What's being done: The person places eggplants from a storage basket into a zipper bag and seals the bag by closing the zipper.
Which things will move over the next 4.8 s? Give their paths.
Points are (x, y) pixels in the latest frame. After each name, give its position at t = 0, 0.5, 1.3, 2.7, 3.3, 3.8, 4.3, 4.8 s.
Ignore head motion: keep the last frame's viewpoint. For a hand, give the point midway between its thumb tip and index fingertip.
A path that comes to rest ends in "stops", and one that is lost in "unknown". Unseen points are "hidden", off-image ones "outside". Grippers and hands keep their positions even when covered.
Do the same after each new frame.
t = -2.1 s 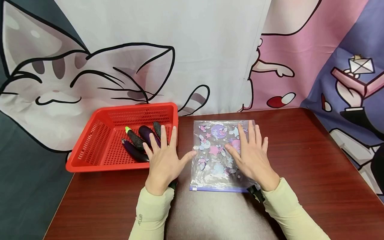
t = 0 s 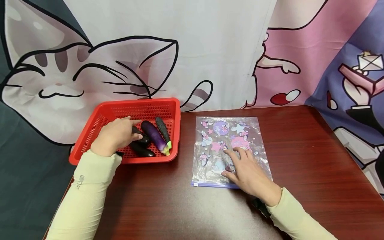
long slender dark purple eggplant: (139, 150) (139, 150) (139, 150) (139, 149) (135, 148) (132, 145) (128, 143) (129, 140)
left hand: (140, 129) (135, 128) (127, 140) (125, 145) (119, 144) (114, 144) stops
right hand: (223, 163) (224, 171) (225, 181) (231, 183) (232, 179) (233, 178) (233, 177) (233, 175)

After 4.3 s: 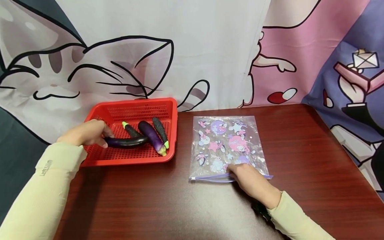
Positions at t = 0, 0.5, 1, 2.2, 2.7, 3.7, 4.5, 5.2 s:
long slender dark purple eggplant: (124, 143) (124, 141) (128, 140) (154, 152) (169, 159) (191, 175) (198, 177) (204, 177)
left hand: (107, 144) (109, 143) (114, 143) (140, 156) (153, 163) (173, 178) (181, 183) (189, 185)
right hand: (230, 177) (230, 174) (232, 172) (229, 175) (229, 173) (229, 171) (229, 169) (226, 164)

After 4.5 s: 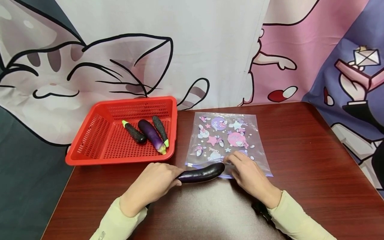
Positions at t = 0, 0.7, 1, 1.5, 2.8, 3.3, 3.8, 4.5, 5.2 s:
long slender dark purple eggplant: (197, 176) (204, 176) (206, 175) (209, 173) (218, 166) (221, 163) (227, 157) (230, 151) (232, 150)
left hand: (181, 182) (189, 183) (192, 184) (195, 184) (207, 179) (209, 175) (215, 171) (220, 170) (225, 170)

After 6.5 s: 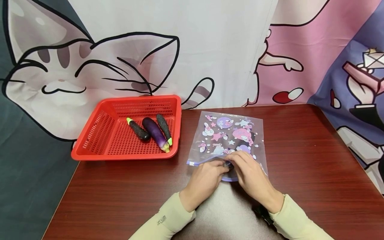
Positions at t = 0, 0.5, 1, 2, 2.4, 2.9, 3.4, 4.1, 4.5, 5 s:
left hand: (227, 171) (221, 172) (205, 156) (165, 125) (151, 119) (142, 120) (135, 120) (131, 125) (129, 127) (130, 131)

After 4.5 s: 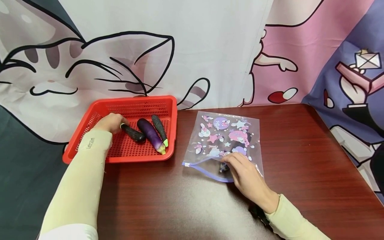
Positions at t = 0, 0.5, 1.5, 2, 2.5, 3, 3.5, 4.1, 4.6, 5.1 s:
dark zucchini with a bright green stem: (133, 133) (133, 136) (125, 135) (127, 132) (132, 132) (137, 137) (142, 139) (151, 145) (163, 154) (176, 164)
left hand: (123, 128) (125, 133) (115, 135) (115, 132) (119, 132) (123, 137) (127, 140) (136, 147) (149, 156) (160, 164)

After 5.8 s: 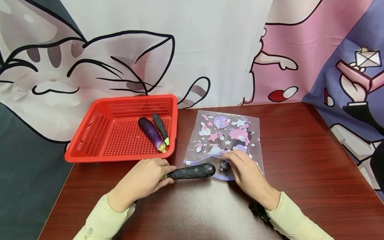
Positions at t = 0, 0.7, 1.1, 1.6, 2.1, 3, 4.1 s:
dark zucchini with a bright green stem: (190, 173) (195, 175) (198, 173) (204, 170) (206, 168) (214, 165) (221, 159)
left hand: (173, 177) (178, 186) (180, 187) (190, 183) (194, 182) (206, 178) (215, 170)

